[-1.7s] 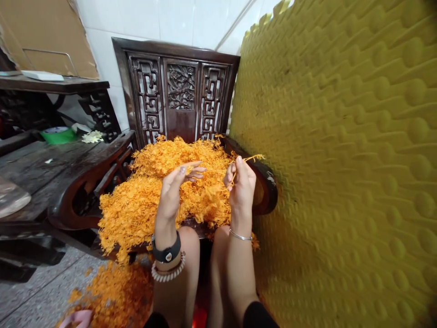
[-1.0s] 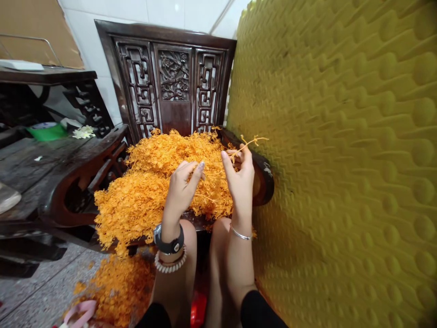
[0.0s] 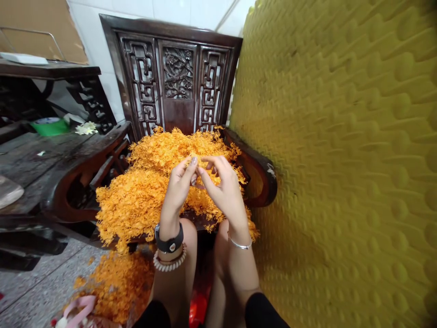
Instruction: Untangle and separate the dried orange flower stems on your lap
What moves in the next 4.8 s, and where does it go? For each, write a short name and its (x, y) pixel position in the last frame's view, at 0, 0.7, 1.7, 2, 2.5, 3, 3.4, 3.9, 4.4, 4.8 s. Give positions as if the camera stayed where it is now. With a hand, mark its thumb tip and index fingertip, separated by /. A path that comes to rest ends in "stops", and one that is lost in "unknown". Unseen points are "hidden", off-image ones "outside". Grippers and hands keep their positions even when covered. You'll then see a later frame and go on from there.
sparse orange flower stem: (199, 167) (188, 178) (233, 202) (236, 170) (230, 168) (217, 163) (207, 153) (217, 175) (233, 177) (249, 168)
left hand: (198, 160)/(198, 170) (178, 162)/(176, 182) (101, 161)/(118, 168) (130, 158)/(133, 155) (216, 169)/(212, 177) (216, 170)/(213, 177) (206, 167)/(198, 184) (195, 161)/(206, 179) (178, 158)/(179, 175) (205, 168)/(208, 173)
right hand: (201, 169)/(200, 161) (187, 177)/(192, 185) (229, 179)/(225, 187) (248, 158)/(240, 156) (239, 158)/(228, 160) (227, 158)/(220, 160) (218, 166)/(222, 182) (231, 159)/(230, 173) (258, 156)/(256, 176) (269, 155)/(260, 174)

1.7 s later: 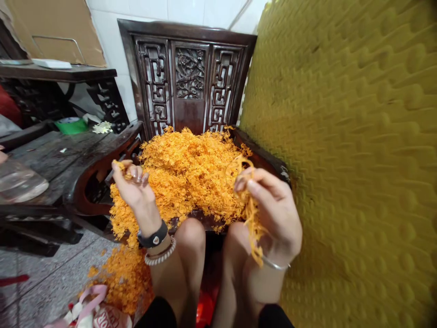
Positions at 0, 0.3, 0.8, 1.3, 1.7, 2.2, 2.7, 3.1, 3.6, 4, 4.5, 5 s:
sparse orange flower stem: (249, 205) (251, 172) (244, 169) (230, 163) (221, 153) (231, 176) (248, 179) (265, 170) (242, 182) (253, 171) (238, 160) (234, 163)
left hand: (118, 158)/(133, 166) (145, 157)/(148, 154) (230, 170)/(225, 178) (229, 171)/(225, 178) (220, 167)/(210, 185) (209, 161)/(218, 179) (191, 157)/(191, 174) (219, 168)/(221, 173) (234, 168)/(229, 182) (206, 161)/(208, 179) (212, 164)/(217, 175) (225, 165)/(223, 182)
right hand: (245, 181)/(240, 189) (265, 159)/(255, 157) (255, 159)/(243, 161) (241, 159)/(234, 161) (232, 167)/(236, 184) (245, 160)/(244, 174) (276, 158)/(273, 179) (289, 157)/(277, 177) (254, 165)/(236, 185) (264, 161)/(253, 190) (244, 159)/(227, 163) (234, 163)/(228, 178)

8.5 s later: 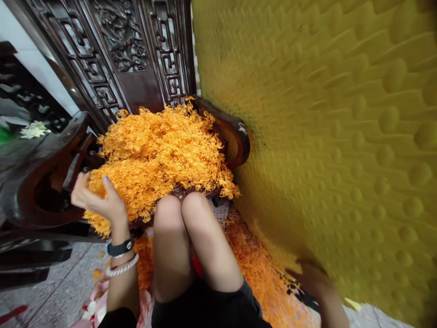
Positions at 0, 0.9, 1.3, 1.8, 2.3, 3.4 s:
branching orange stem with florets: hidden (241, 200) (273, 180) (199, 113) (212, 111) (220, 136)
left hand: (149, 166)/(141, 155) (213, 169)/(201, 151) (222, 161)/(205, 139) (204, 138)/(196, 114) (172, 129)/(175, 127) (213, 137)/(213, 147)

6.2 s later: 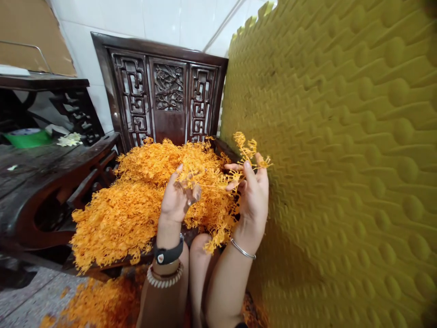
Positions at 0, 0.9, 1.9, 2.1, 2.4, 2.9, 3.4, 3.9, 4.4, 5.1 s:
branching orange stem with florets: (224, 180) (207, 213) (218, 212) (210, 226) (235, 206) (219, 221) (241, 209) (229, 210) (239, 214) (215, 226)
left hand: (180, 166)/(193, 177) (206, 177)/(203, 185) (181, 162)/(187, 176) (172, 163)/(177, 180) (157, 161)/(161, 172) (193, 169)/(199, 182) (158, 161)/(165, 170) (133, 196)/(127, 190) (119, 213)/(119, 209) (172, 158)/(181, 156)
right hand: (246, 162)/(251, 150) (211, 187)/(210, 185) (199, 173)/(210, 188) (208, 170)/(209, 191) (254, 159)/(245, 182) (207, 158)/(210, 181) (264, 158)/(255, 180) (231, 149)/(232, 175) (239, 154)/(242, 176) (209, 157)/(203, 180)

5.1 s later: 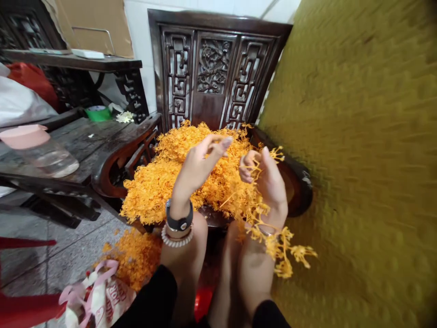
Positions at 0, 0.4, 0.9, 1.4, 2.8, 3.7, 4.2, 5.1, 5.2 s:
branching orange stem with florets: (261, 214) (255, 228) (241, 213) (227, 195) (227, 200) (252, 212) (270, 220) (256, 219) (254, 208)
left hand: (225, 143)/(230, 142) (243, 160)/(249, 161) (205, 149)/(210, 149) (236, 165)/(231, 154) (205, 152)/(210, 152) (185, 151)/(195, 173) (209, 155)/(219, 165) (240, 162)/(242, 182) (235, 165)/(244, 176)
right hand: (265, 146)/(252, 168) (232, 166)/(243, 182) (245, 146)/(235, 165) (237, 145)/(221, 145) (264, 144)/(252, 158) unknown

